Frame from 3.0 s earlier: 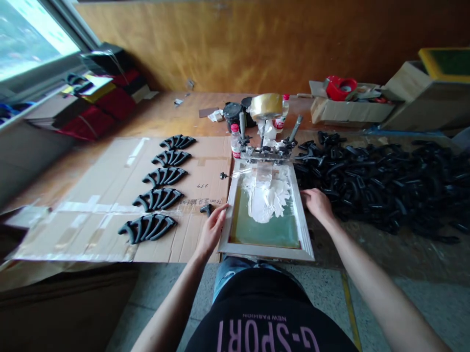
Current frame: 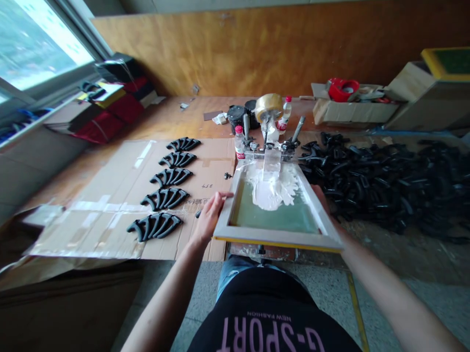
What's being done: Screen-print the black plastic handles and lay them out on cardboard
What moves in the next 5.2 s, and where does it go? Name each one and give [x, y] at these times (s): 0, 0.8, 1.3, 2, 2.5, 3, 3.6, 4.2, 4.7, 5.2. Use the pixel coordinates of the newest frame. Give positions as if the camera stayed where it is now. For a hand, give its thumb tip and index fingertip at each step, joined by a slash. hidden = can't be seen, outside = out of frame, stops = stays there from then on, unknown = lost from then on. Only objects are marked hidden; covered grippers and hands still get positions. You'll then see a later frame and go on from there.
hinged screen-printing frame: [272, 200] [268, 205] [274, 196] [284, 148] [284, 148] [277, 192] [267, 205] [269, 204] [287, 152] [290, 148]
small ink squeegee: [272, 162] [266, 207] [272, 159] [272, 159] [272, 159] [272, 159] [270, 216] [267, 179] hidden hidden
black plastic handle: hidden hidden hidden [223, 218] [204, 226] [198, 222] stops
black plastic handle: hidden hidden hidden hidden [281, 206] hidden hidden hidden [270, 205] [195, 233]
left hand: [222, 193]/[232, 194] [238, 215]/[236, 210] [217, 189]/[231, 190] [225, 215]/[230, 222] [210, 207]/[208, 220] [217, 181]/[232, 183] [238, 214]/[236, 209] [236, 211]/[232, 203] [224, 162]/[235, 161] [201, 226]/[207, 232]
right hand: [297, 191]/[294, 192] [274, 211]/[267, 212] [293, 160]/[291, 152] [302, 209]/[292, 207] [284, 208]/[279, 200] [296, 195]/[295, 195] [276, 215]/[271, 217] [266, 186]/[262, 173] [277, 204]/[281, 203] [325, 193]/[319, 193]

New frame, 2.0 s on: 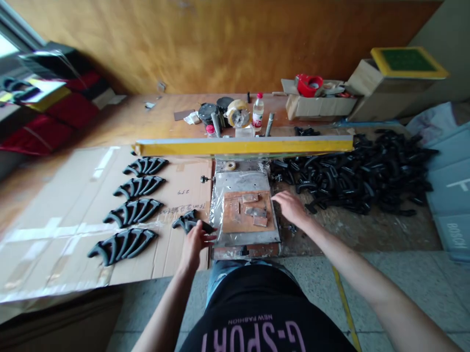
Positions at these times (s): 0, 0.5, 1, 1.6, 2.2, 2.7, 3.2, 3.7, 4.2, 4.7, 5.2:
hinged screen-printing frame: [242, 150] [242, 150] [248, 193] [245, 205] [246, 205] [254, 151] [257, 147] [257, 147] [250, 200] [268, 143] [268, 143]
small ink squeegee: [241, 159] [241, 159] [241, 159] [245, 218] [237, 180] hidden hidden hidden [241, 162] [240, 210] [243, 210]
black plastic handle: [200, 226] [180, 236] [173, 233] stops
black plastic handle: hidden [261, 204] hidden hidden hidden [250, 205] [171, 246] stops
left hand: [202, 222]/[209, 228] [186, 215]/[185, 229] [181, 189]/[202, 188] [216, 219]/[215, 214] [212, 217]/[209, 208] [185, 168]/[202, 164] [177, 237]/[185, 242] [182, 207]/[189, 213] [188, 200]/[205, 199] [215, 219]/[213, 212] [215, 219]/[213, 213]
right hand: [281, 205]/[271, 204] [264, 206]/[258, 198] [273, 191]/[272, 191] [255, 214]/[250, 217] [242, 187]/[236, 174] [256, 203]/[260, 201] [300, 186]/[295, 186] [261, 202]/[253, 200] [279, 182]/[274, 186] [251, 207]/[246, 209] [246, 210]/[242, 209]

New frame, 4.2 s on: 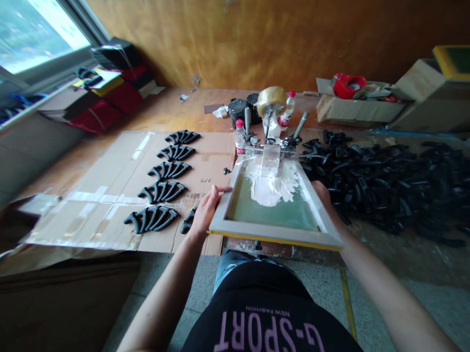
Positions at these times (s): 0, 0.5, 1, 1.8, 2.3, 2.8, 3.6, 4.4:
hinged screen-printing frame: [271, 198] [294, 143] stops
small ink squeegee: [271, 157] [263, 205] [267, 205] hidden hidden hidden hidden [276, 137]
black plastic handle: [212, 207] [212, 207] [212, 207] [212, 207] [212, 207] [212, 199] [209, 194] [214, 151]
black plastic handle: [205, 211] [205, 211] [205, 211] [205, 211] [205, 211] [204, 202] [201, 197] [206, 152]
black plastic handle: [195, 216] [195, 216] [195, 216] [195, 216] [195, 216] [193, 208] [190, 201] [194, 154]
black plastic handle: [193, 227] [193, 227] [193, 227] [193, 227] [193, 227] [188, 217] [187, 210] [189, 160]
black plastic handle: hidden hidden hidden [266, 199] [172, 245] [172, 226] [172, 217] [177, 162]
left hand: [218, 187]/[231, 189] [234, 210]/[231, 203] [235, 210]/[232, 204] [242, 188]/[251, 192] [183, 234]/[193, 243] unknown
right hand: [303, 184]/[297, 188] [271, 204]/[265, 206] [266, 207]/[262, 205] [270, 202]/[273, 204] [201, 225]/[200, 219] [190, 231]/[196, 218] [193, 222]/[196, 213] [192, 172]/[199, 164]

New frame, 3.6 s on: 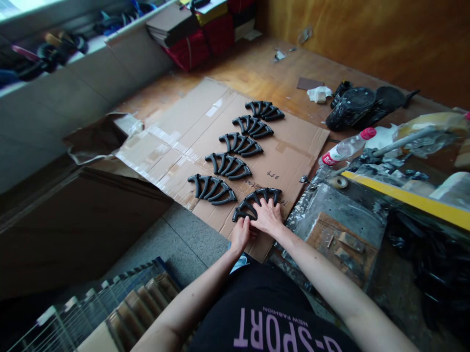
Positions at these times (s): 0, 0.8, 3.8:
black plastic handle: [275, 196] [304, 152] [319, 134]
black plastic handle: [267, 196] [296, 150] [311, 131]
black plastic handle: [258, 198] [285, 149] [304, 128]
black plastic handle: [250, 203] [275, 152] [296, 127]
black plastic handle: [243, 213] [266, 154] [286, 126]
left hand: [249, 216]/[249, 224] [262, 204]/[264, 196] unknown
right hand: [251, 219]/[255, 209] [270, 165]/[280, 158] [408, 207]/[412, 206]

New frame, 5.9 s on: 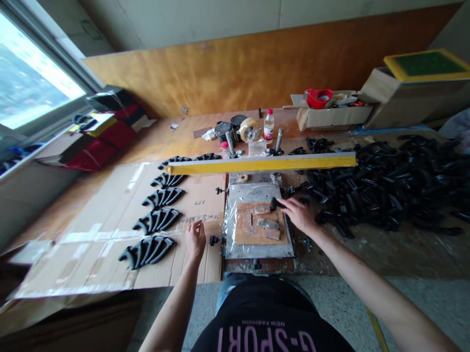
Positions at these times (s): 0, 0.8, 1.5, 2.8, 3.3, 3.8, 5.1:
hinged screen-printing frame: [261, 166] [255, 219] [259, 165] [259, 165] [259, 165] [258, 214] [262, 215]
small ink squeegee: [256, 150] [256, 150] [253, 216] hidden [253, 178] stops
black plastic handle: [280, 204] hidden hidden [219, 216] [211, 221] stops
left hand: [201, 221]/[203, 219] [223, 224]/[223, 216] [228, 227]/[227, 220] [222, 219]/[227, 232] [216, 202]/[215, 205] [216, 210]/[224, 208] [215, 212]/[220, 209]
right hand: [284, 209]/[278, 202] [274, 186]/[274, 173] [264, 220]/[260, 223] [288, 204]/[292, 202] [271, 217]/[263, 213] [290, 199]/[284, 195] [268, 171]/[267, 161]

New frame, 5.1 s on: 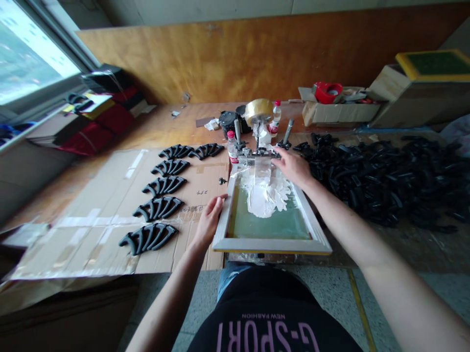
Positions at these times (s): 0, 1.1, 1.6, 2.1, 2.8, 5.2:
hinged screen-printing frame: [267, 205] [287, 150] [278, 160] [264, 208] stops
small ink squeegee: [262, 168] [262, 168] [262, 168] [261, 183] [266, 209] [263, 168]
black plastic handle: hidden [302, 201] [266, 209] hidden hidden [197, 216]
left hand: [223, 199]/[227, 197] [212, 212]/[212, 226] [206, 156]/[228, 166] [236, 215]/[231, 207] [234, 215]/[231, 209] [218, 198]/[228, 198]
right hand: [277, 161]/[276, 151] [302, 205]/[302, 197] [269, 211]/[263, 208] [261, 187]/[260, 182] [265, 213]/[262, 213] unknown

